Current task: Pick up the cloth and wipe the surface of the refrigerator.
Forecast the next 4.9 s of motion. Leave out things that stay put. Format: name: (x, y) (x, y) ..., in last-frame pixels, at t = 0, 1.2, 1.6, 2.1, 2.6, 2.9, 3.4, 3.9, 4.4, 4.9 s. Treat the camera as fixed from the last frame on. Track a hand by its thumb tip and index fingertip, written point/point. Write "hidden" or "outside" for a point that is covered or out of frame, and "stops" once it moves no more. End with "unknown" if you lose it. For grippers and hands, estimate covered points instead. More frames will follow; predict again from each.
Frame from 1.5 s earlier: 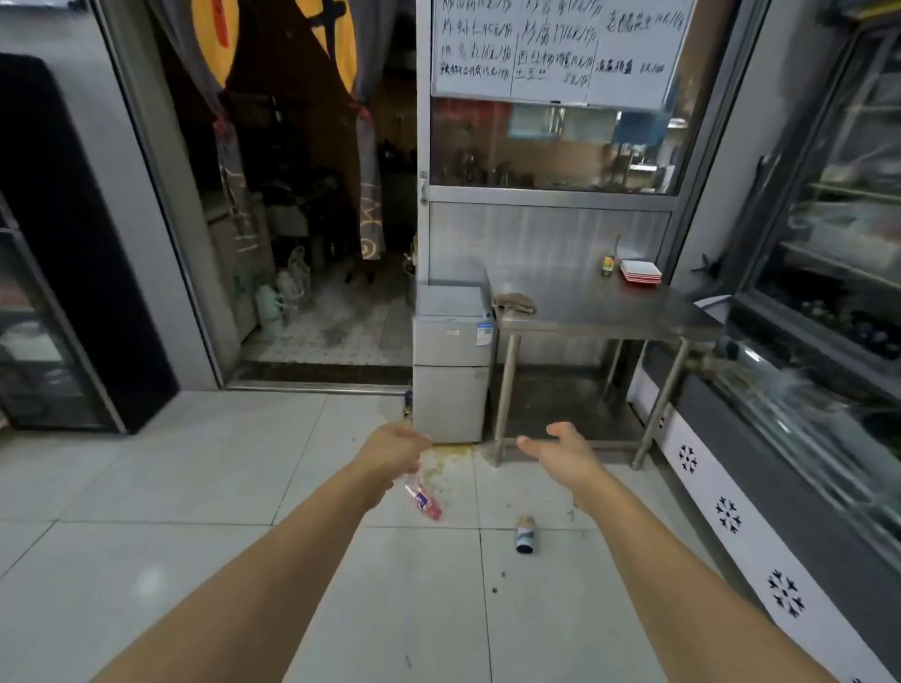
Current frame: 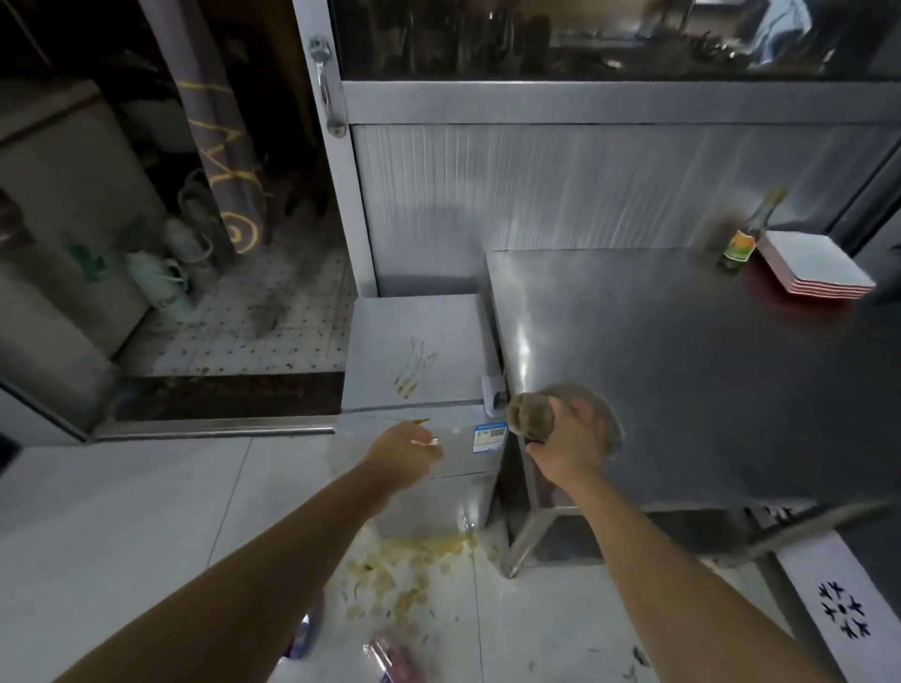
brown cleaning cloth: (560, 417) (158, 320) (157, 283) (272, 275) (321, 258) (347, 260) (342, 263) (343, 274) (339, 280) (358, 269)
left hand: (437, 455)/(435, 452) (197, 297)/(206, 289) (224, 317)/(249, 295) (294, 304)/(318, 269) (331, 291)/(340, 277) (343, 297)/(355, 283) (341, 308)/(350, 290) (334, 310)/(344, 294) (346, 310)/(357, 297) (364, 302)/(361, 304)
right hand: (526, 447)/(544, 402) (259, 279)/(264, 300) (271, 242)/(246, 253) (327, 322)/(344, 290) (370, 298)/(380, 283) (366, 307)/(389, 298) (352, 305)/(361, 298) (349, 318)/(351, 299) (349, 334)/(350, 323) (360, 303)/(364, 294)

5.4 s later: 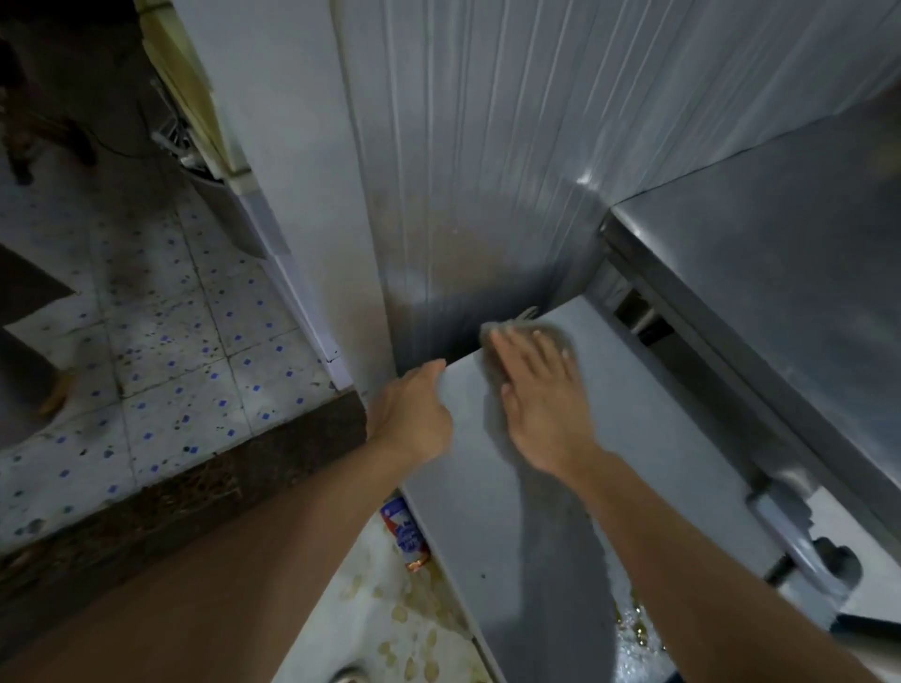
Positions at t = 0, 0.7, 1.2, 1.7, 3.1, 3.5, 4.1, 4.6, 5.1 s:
brown cleaning cloth: (528, 355) (613, 332) (637, 358) (589, 402) (524, 580) (543, 580) (577, 563) (566, 533) (581, 512)
left hand: (435, 398)/(441, 357) (447, 399)/(455, 358) (443, 397)/(456, 358) (407, 446)/(431, 386) (389, 484)/(416, 411) (470, 514)/(495, 454) (433, 492)/(501, 450) (438, 501)/(491, 442) (474, 508)/(504, 449)
right hand: (506, 379)/(494, 334) (587, 352)/(597, 310) (618, 376)/(619, 331) (567, 422)/(559, 375) (490, 654)/(501, 564) (512, 618)/(513, 531) (555, 605)/(539, 527) (546, 569)/(526, 490) (564, 540)/(547, 475)

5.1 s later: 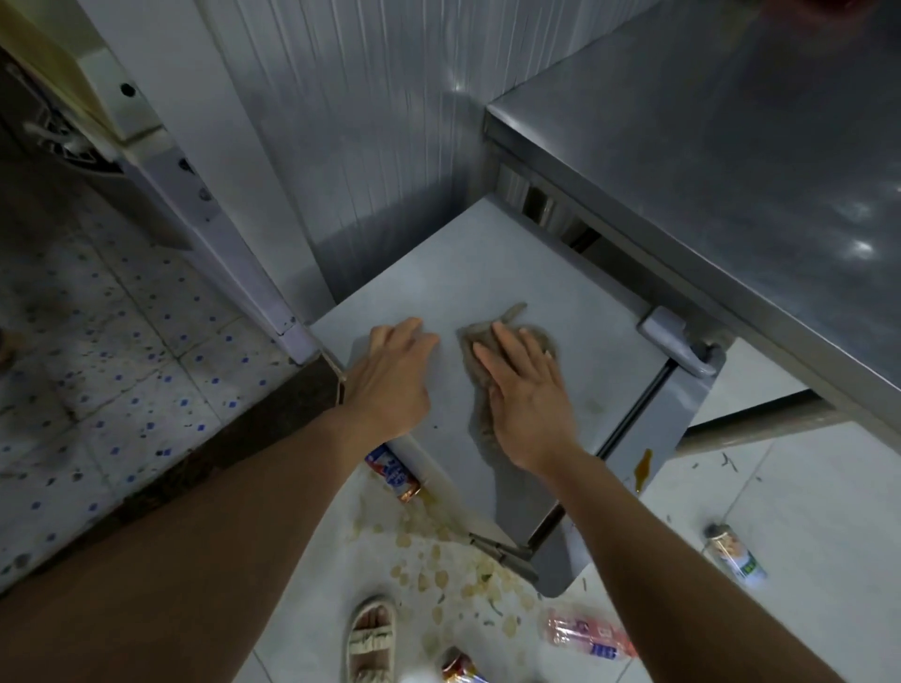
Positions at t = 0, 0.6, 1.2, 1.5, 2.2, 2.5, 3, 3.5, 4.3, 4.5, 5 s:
brown cleaning cloth: (505, 359) (603, 301) (621, 316) (674, 345) (653, 371) (583, 449) (575, 457) (633, 440) (563, 522) (560, 519) (547, 517)
left hand: (419, 380)/(437, 329) (480, 344)/(503, 291) (526, 365)/(558, 313) (517, 364)/(554, 313) (517, 401)/(551, 348) (508, 410)/(535, 356) (505, 415)/(534, 361) (508, 423)/(531, 370) (478, 451)/(513, 409) (477, 448)/(513, 407) (456, 435)/(500, 409)
right hand: (494, 380)/(476, 342) (581, 292)/(609, 262) (605, 325)/(621, 284) (672, 370)/(694, 338) (638, 375)/(663, 335) (570, 481)/(556, 426) (565, 480)/(559, 427) (615, 460)/(641, 422) (519, 553)/(560, 501) (522, 546)/(562, 497) (534, 554)/(570, 493)

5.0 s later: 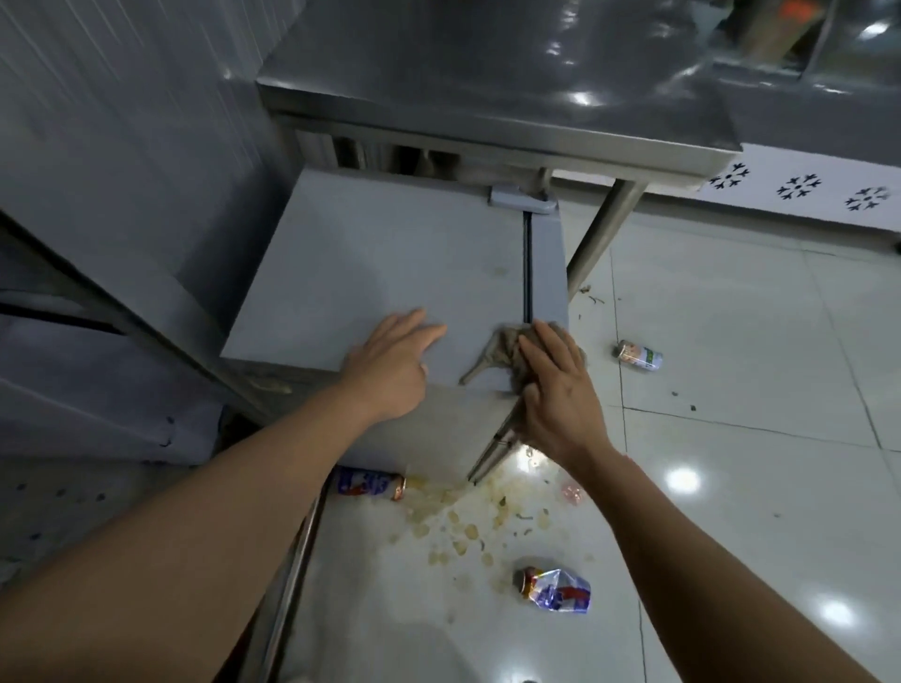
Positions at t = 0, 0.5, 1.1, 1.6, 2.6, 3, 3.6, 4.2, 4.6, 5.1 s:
brown cleaning cloth: (522, 358) (382, 351) (457, 359) (443, 379) (286, 399) (280, 387) (373, 389) (425, 397) (466, 412) (484, 416)
left hand: (418, 356)/(437, 315) (290, 370)/(332, 313) (299, 375)/(333, 314) (258, 382)/(264, 341) (204, 417)/(188, 396) (234, 411)/(213, 387) (291, 410)/(239, 391) (354, 389)/(339, 360) (362, 392)/(340, 360) (362, 387)/(337, 364)
right hand: (532, 382)/(525, 335) (359, 381)/(363, 334) (440, 381)/(455, 341) (429, 386)/(457, 357) (267, 427)/(267, 400) (301, 405)/(263, 381) (377, 394)/(351, 382) (421, 404)/(420, 383) (443, 411)/(466, 393) (489, 421)/(507, 410)

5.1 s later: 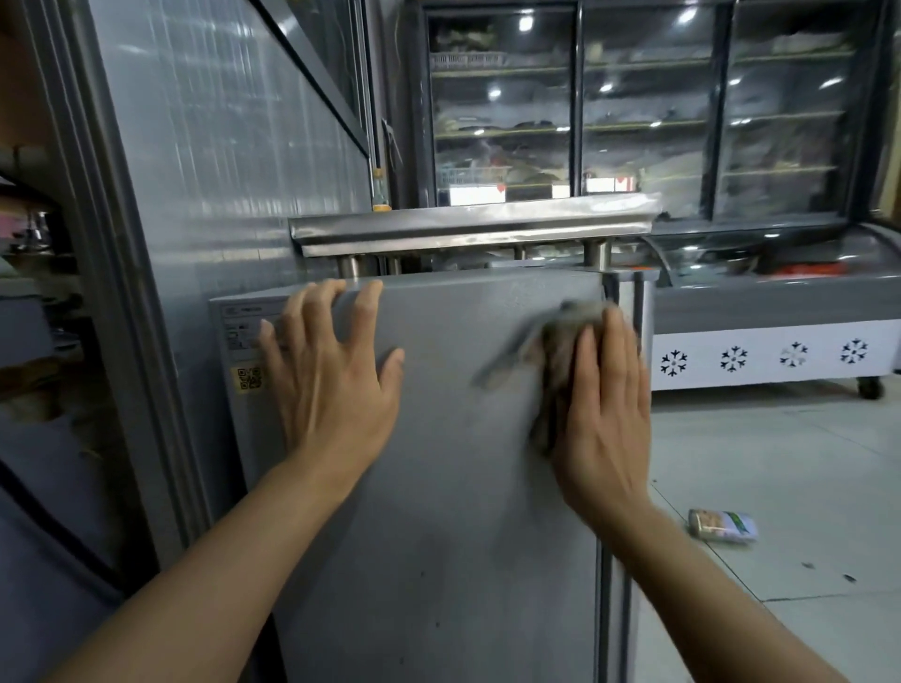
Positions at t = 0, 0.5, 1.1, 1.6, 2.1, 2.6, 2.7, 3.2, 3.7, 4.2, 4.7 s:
brown cleaning cloth: (570, 366) (596, 464) (571, 542) (498, 497) (422, 439) (355, 451) (341, 505) (273, 444) (329, 635) (380, 586) (458, 519)
left hand: (394, 355)/(365, 286) (398, 357)/(370, 283) (400, 513)/(400, 430) (359, 536)/(335, 452) (330, 559)/(290, 460) (288, 582)/(243, 481) (277, 594)/(227, 497) (248, 611)/(200, 523) (241, 647)/(222, 559) (317, 631)/(246, 559) (359, 620)/(254, 549)
right hand: (580, 380)/(596, 320) (599, 490)/(612, 434) (551, 569)/(555, 517) (485, 533)/(474, 482) (411, 474)/(394, 420) (359, 489)/(332, 440) (342, 548)/(314, 499) (270, 488)/(244, 444) (358, 676)/(285, 662) (395, 633)/(356, 588) (465, 557)/(436, 505)

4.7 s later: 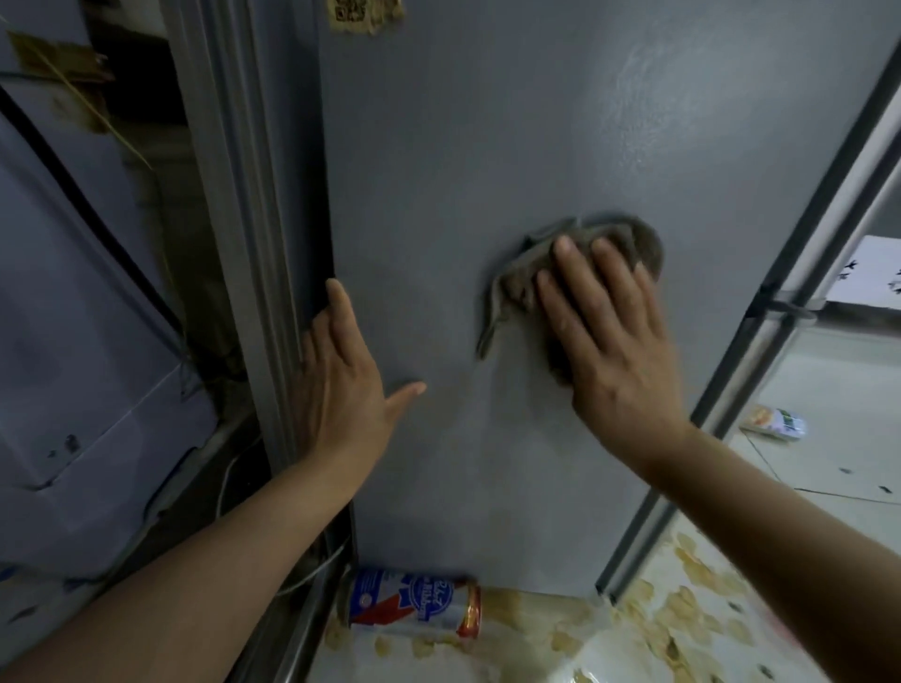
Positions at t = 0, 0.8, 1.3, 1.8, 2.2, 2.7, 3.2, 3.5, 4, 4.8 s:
brown cleaning cloth: (580, 279) (672, 419) (579, 493) (534, 459) (499, 397) (411, 383) (362, 402) (375, 498) (446, 454) (534, 529)
left hand: (426, 380)/(325, 274) (424, 383)/(334, 284) (421, 403)/(340, 317) (395, 431)/(330, 364) (377, 435)/(341, 368) (326, 454)/(326, 385) (295, 486)/(298, 420) (296, 505)/(306, 443) (353, 492)/(348, 433) (390, 511)/(350, 434)
right hand: (579, 321)/(552, 261) (655, 450)/(683, 394) (595, 537)/(566, 490) (547, 501)/(510, 455) (509, 437)/(478, 388) (423, 421)/(384, 375) (372, 435)/(339, 400) (397, 534)/(335, 511) (463, 480)/(422, 450) (573, 561)/(507, 535)

